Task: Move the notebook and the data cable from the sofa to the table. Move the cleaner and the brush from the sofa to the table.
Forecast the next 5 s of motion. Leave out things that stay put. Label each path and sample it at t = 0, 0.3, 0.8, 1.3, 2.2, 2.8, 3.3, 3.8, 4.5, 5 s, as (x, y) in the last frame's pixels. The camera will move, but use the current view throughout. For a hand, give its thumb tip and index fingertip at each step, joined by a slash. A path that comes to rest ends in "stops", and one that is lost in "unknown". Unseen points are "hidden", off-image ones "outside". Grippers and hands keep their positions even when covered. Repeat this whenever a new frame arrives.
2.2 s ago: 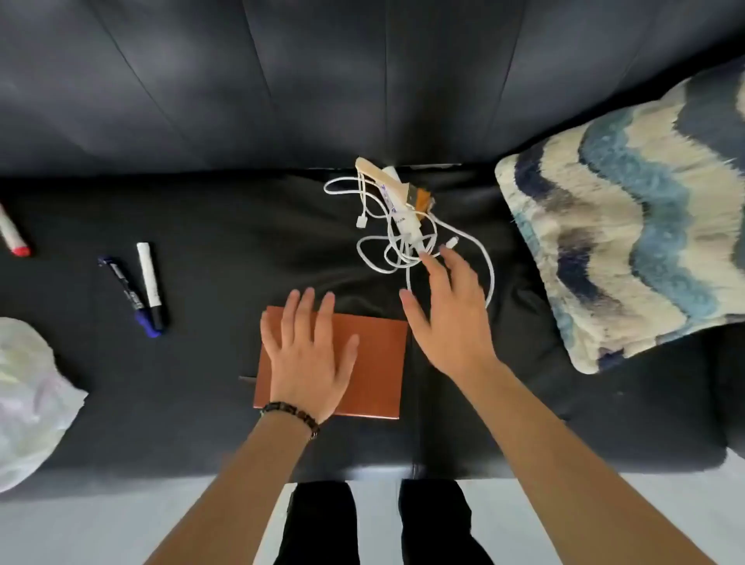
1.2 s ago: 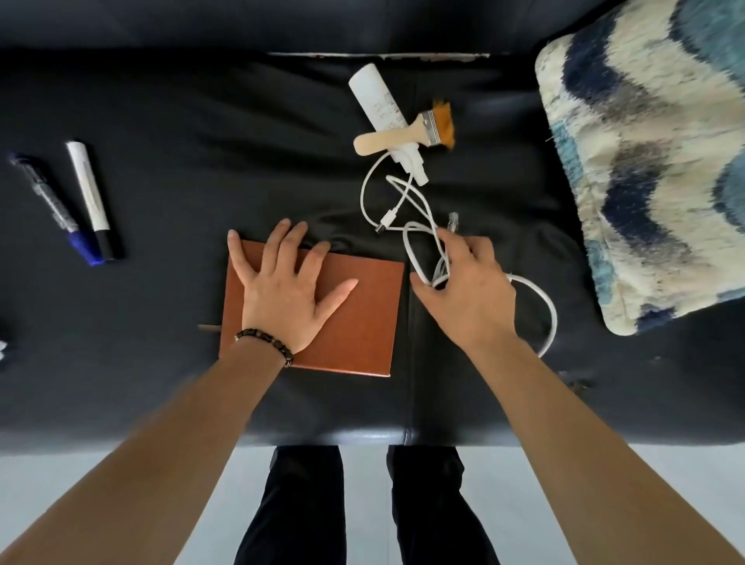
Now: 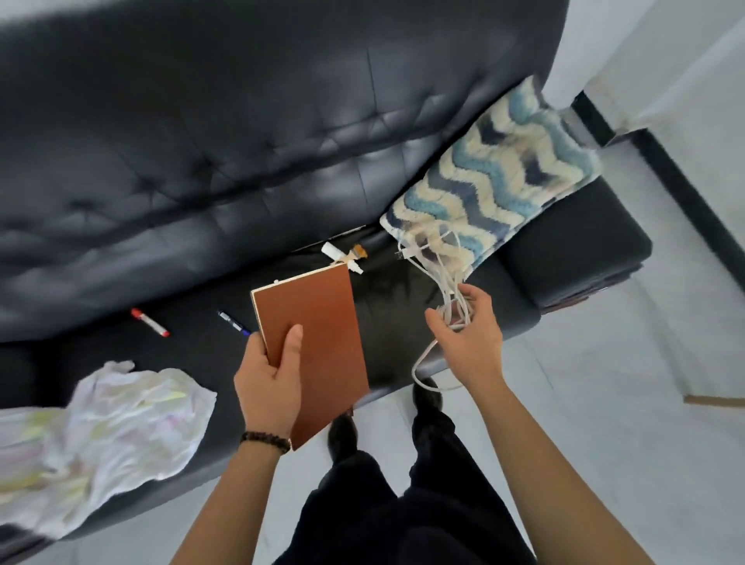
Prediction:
brown leather notebook: (312, 347) (362, 359) outside outside outside outside outside outside stops
white data cable: (448, 294) (607, 395) outside outside outside outside outside outside stops
left hand: (296, 325)/(293, 340) (327, 326)/(334, 338) outside outside unknown
right hand: (428, 309)/(455, 286) (570, 406)/(616, 390) outside outside unknown

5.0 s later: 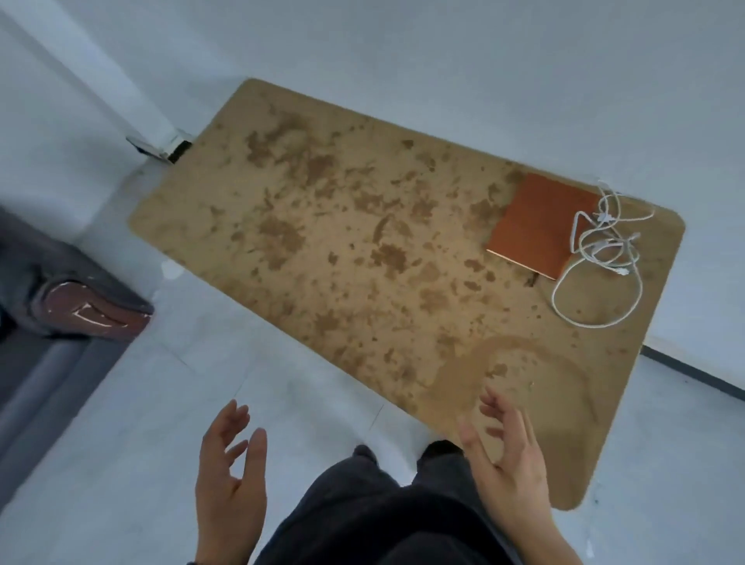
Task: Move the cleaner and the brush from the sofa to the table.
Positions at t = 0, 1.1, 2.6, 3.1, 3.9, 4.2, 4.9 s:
left hand: (263, 432)/(246, 403) outside outside outside outside outside outside
right hand: (461, 424)/(480, 386) outside outside outside outside outside outside

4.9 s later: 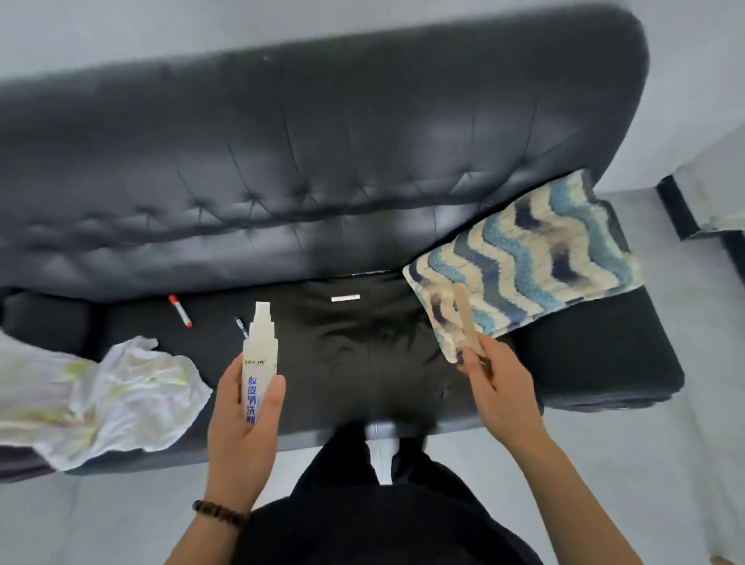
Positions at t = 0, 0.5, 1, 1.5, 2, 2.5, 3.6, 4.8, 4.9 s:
white cleaner spray bottle: (260, 363) (242, 384) outside outside hidden hidden hidden hidden hidden
wooden-handled brush: (470, 332) (550, 527) outside outside hidden hidden hidden outside outside
left hand: (279, 379)/(263, 356) (259, 416)/(244, 376) outside outside unknown
right hand: (468, 352)/(461, 343) (519, 548)/(537, 527) outside unknown

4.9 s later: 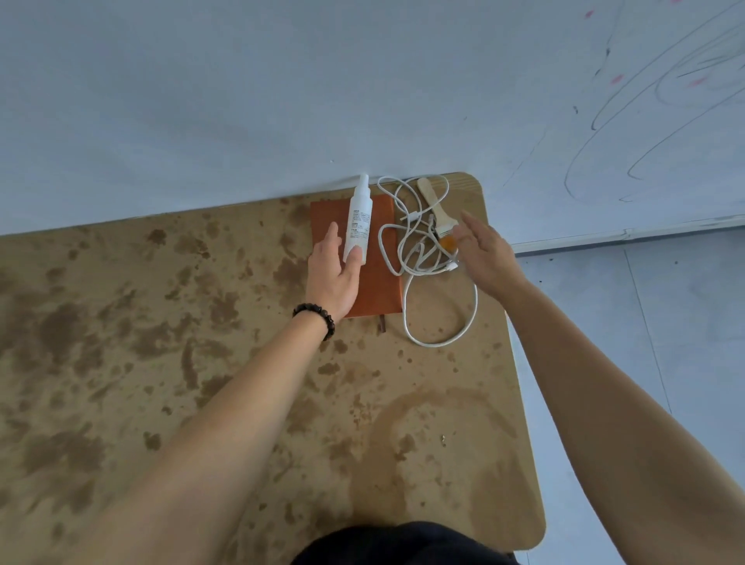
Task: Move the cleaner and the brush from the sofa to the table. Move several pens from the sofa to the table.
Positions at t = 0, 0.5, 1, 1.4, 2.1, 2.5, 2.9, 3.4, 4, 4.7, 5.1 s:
left hand: (356, 245)/(330, 224) outside outside outside unknown
right hand: (459, 225)/(463, 213) (482, 485)/(476, 434) outside outside outside outside unknown

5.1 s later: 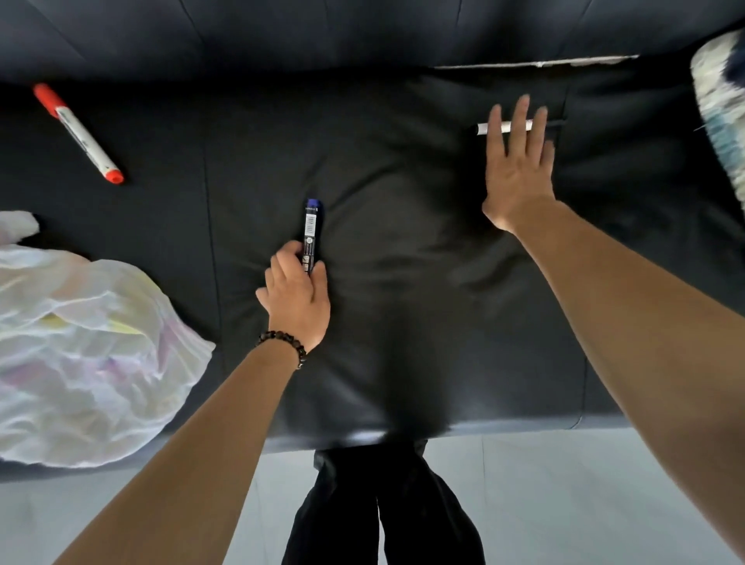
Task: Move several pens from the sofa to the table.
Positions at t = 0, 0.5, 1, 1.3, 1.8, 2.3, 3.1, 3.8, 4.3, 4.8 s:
blue-capped marker: (310, 242) (298, 234) (281, 243) (148, 503) hidden hidden hidden hidden hidden outside
white marker with black cap: (517, 126) (511, 157) (471, 229) (577, 533) hidden hidden hidden hidden hidden outside
left hand: (316, 266)/(301, 250) (304, 253)/(302, 257) (283, 266)/(287, 263) outside/(186, 534) unknown
right hand: (500, 198)/(503, 111) (513, 194)/(504, 160) (464, 235)/(472, 213) (542, 513)/(525, 458) unknown

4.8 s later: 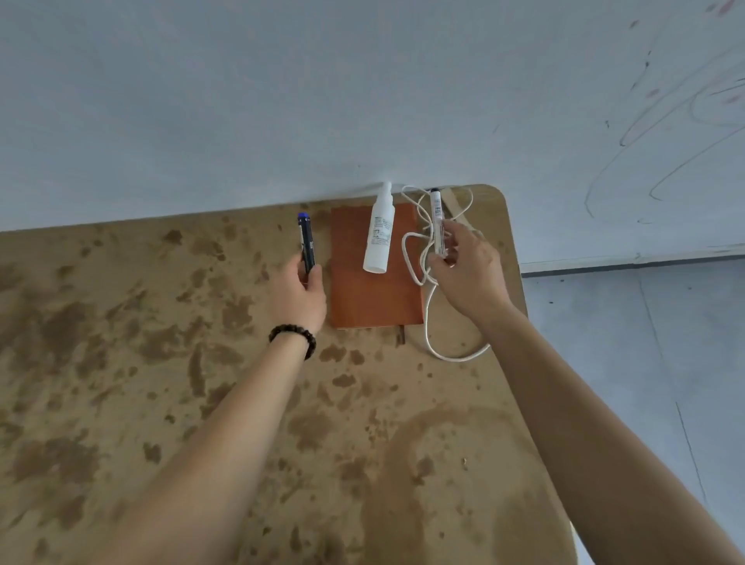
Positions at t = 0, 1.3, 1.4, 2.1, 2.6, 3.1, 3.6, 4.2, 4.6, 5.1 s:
blue-capped marker: (307, 249) (313, 380) (313, 380) hidden hidden hidden hidden hidden hidden hidden
white marker with black cap: (439, 228) outside hidden hidden hidden hidden hidden hidden hidden hidden
left hand: (314, 264)/(310, 254) outside unknown
right hand: (434, 253)/(439, 221) outside outside unknown

